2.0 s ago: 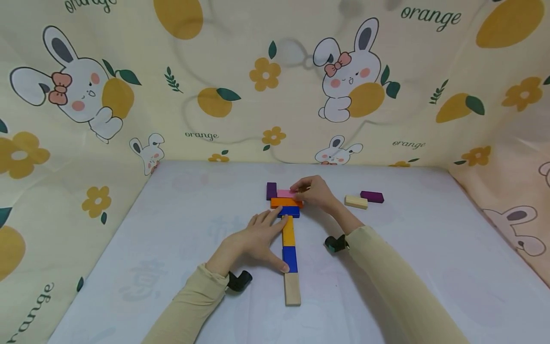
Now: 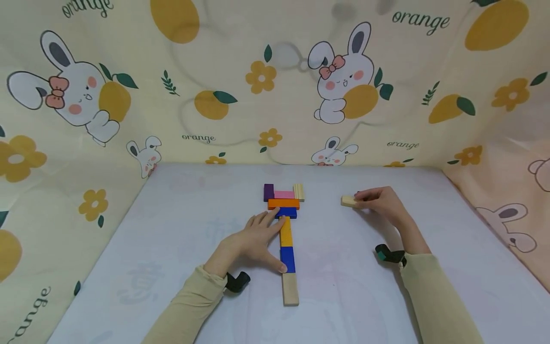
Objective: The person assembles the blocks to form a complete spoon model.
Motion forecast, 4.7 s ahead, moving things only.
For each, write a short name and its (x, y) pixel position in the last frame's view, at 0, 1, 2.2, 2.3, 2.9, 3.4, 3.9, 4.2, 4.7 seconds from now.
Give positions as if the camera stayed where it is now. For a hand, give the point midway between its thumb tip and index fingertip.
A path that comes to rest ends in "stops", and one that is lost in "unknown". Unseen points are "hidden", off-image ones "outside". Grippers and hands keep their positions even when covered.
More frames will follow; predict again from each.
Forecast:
cream wooden block: (352, 202) (351, 203) (347, 200) (345, 200) (315, 192) (292, 184) (286, 186) stops
right hand: (361, 201) (357, 205) (353, 202) (351, 202) (321, 193) (298, 184) (293, 185) stops

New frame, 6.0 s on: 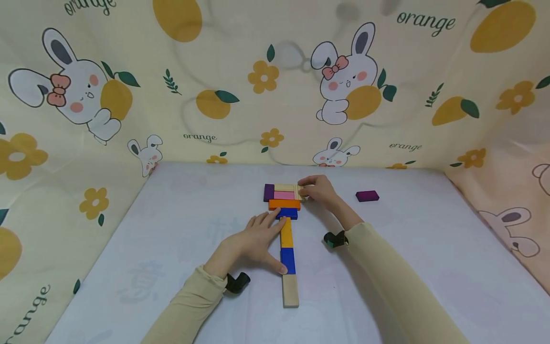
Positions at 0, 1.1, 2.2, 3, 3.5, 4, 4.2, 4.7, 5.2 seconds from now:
purple wooden block: (367, 196) (367, 195) (363, 196) (311, 180) (290, 177) (286, 178) stops
right hand: (304, 187) (373, 191) (370, 198) (319, 183) (298, 179) (295, 179) (295, 180) (295, 181) (302, 183)

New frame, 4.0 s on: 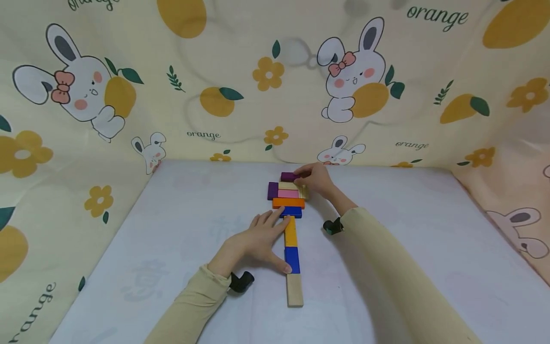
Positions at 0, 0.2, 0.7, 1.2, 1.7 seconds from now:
right hand: (299, 177) (300, 178) (299, 180) (307, 181) (328, 190)

